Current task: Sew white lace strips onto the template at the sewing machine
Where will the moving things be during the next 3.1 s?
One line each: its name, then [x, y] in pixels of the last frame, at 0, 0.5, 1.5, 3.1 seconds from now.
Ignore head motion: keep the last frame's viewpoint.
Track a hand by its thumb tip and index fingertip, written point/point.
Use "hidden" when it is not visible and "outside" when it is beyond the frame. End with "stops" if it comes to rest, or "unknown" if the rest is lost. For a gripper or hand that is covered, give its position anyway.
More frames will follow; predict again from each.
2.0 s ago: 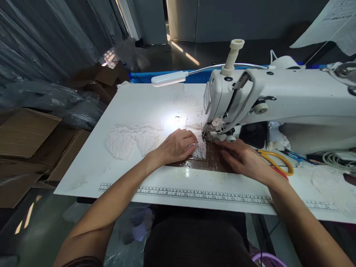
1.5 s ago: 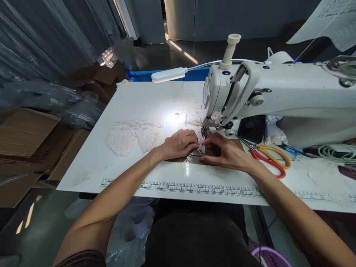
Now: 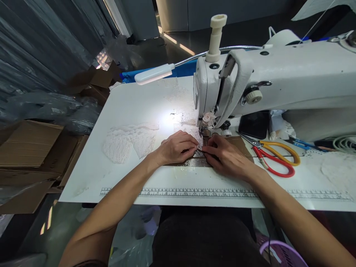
white lace piece: [196, 142] [197, 142] [193, 133] [188, 121]
left hand: [197, 149]/[198, 151] [198, 153]/[198, 153] [196, 157]/[198, 152] [198, 151]/[200, 135]
right hand: [207, 155]/[199, 153] [210, 150]/[201, 141] [209, 148]/[200, 141] [215, 135]/[211, 135]

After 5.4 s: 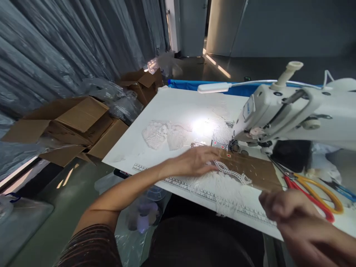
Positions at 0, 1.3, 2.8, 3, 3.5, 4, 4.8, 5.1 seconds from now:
white lace piece: [229, 182] [234, 165] [217, 164] [216, 164] stops
left hand: [219, 173]/[222, 167] [222, 168]/[224, 164] [215, 162]/[216, 148] [216, 161]/[215, 145] [212, 161]/[213, 146] [212, 161]/[213, 147] [214, 163]/[214, 147] [213, 159]/[212, 148]
right hand: [276, 234]/[263, 225] [247, 162]/[248, 160] [233, 166]/[225, 154] [232, 165]/[225, 153] [235, 170]/[224, 161] [236, 177]/[223, 166] [234, 180]/[222, 168] [234, 179]/[221, 168]

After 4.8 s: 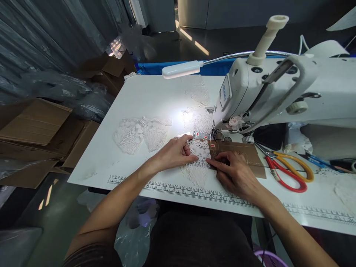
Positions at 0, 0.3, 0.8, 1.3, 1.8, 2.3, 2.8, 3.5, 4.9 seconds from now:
white lace piece: [198, 157] [198, 158] [198, 159] [199, 161] [200, 162] [204, 153] [203, 151] [205, 148] [208, 145]
left hand: [198, 159]/[196, 140] [196, 154]/[195, 141] [195, 152]/[194, 136] [203, 157]/[205, 158] [205, 157]/[207, 148] [209, 147]/[211, 139] [208, 147]/[212, 139] [209, 149]/[211, 147] [207, 152]/[210, 146]
right hand: [220, 171]/[206, 161] [219, 170]/[206, 161] [219, 170]/[206, 161] [219, 169]/[206, 160] [218, 169]/[206, 159] [219, 159]/[210, 150] [219, 158]/[210, 149] [220, 158]/[211, 149] [240, 164]/[229, 150]

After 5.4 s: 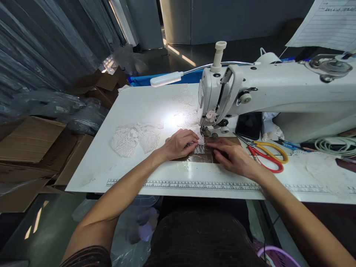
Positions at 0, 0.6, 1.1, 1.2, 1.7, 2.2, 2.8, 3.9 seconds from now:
white lace piece: [198, 142] [198, 141] [198, 140] [198, 141] [196, 134] [193, 130] [193, 128] [190, 119]
left hand: [199, 145]/[198, 146] [200, 149]/[199, 150] [199, 150]/[197, 151] [199, 153]/[199, 152] [198, 160]/[199, 154] [199, 157]/[201, 146] [199, 154]/[200, 143] [200, 150]/[201, 134]
right hand: [216, 153]/[205, 147] [212, 145]/[202, 140] [212, 146]/[202, 141] [211, 149]/[201, 144] [211, 150]/[201, 146] [209, 144]/[201, 138] [209, 146]/[201, 139] unknown

